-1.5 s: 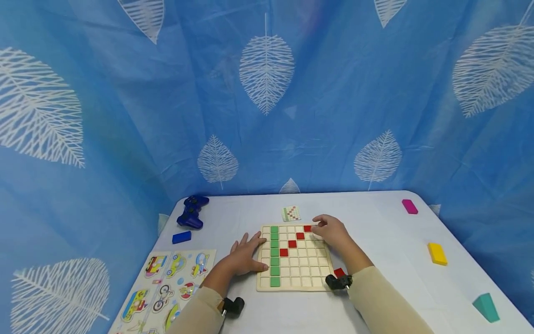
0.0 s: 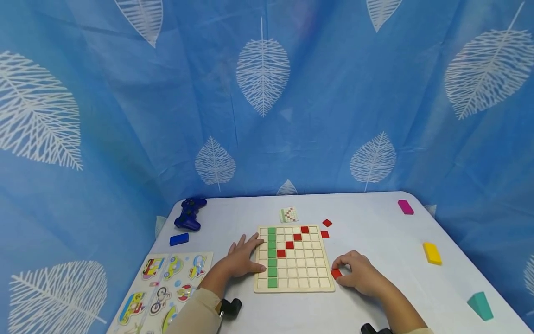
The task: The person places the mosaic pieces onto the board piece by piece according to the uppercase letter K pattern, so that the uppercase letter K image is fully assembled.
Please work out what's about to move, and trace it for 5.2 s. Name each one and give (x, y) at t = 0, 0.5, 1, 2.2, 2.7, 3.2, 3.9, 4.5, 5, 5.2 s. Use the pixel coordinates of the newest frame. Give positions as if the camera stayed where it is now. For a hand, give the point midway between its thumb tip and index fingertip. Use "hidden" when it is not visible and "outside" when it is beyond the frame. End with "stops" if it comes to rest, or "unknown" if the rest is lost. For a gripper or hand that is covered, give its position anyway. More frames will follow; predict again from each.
red square mosaic tile: (336, 274) (336, 267) (316, 256) (291, 260) stops
right hand: (337, 278) (335, 272) (315, 259) (291, 265) (293, 265) (295, 256) (330, 232) (327, 236) stops

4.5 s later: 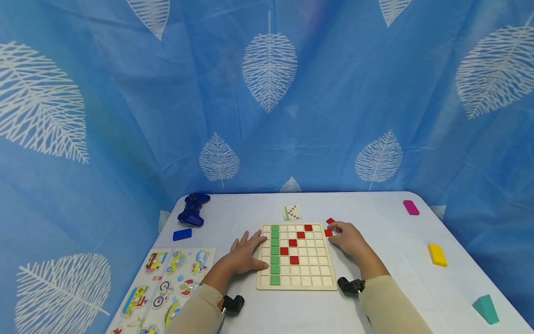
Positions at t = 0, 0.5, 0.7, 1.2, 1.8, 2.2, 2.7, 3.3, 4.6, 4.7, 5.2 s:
red square mosaic tile: (328, 233) (330, 232) (333, 232) (329, 242) (309, 262) (307, 267) (307, 270) stops
right hand: (331, 235) (333, 236) (334, 236) (329, 245) (311, 266) (309, 272) (310, 274) (310, 274) (321, 245) (329, 236) (337, 226)

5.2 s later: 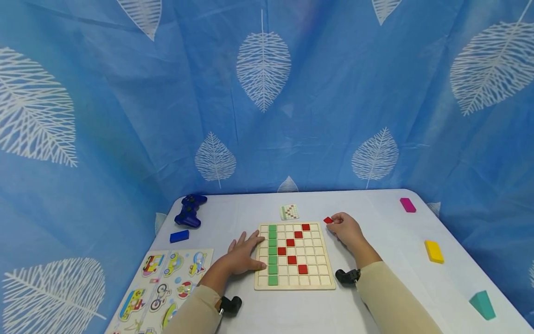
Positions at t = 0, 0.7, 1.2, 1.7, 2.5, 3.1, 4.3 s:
red square mosaic tile: (328, 220) (328, 221) (328, 224) (316, 240) (313, 274) (313, 279) (314, 281)
right hand: (332, 223) (330, 224) (329, 227) (317, 245) (317, 280) (316, 281) (315, 274)

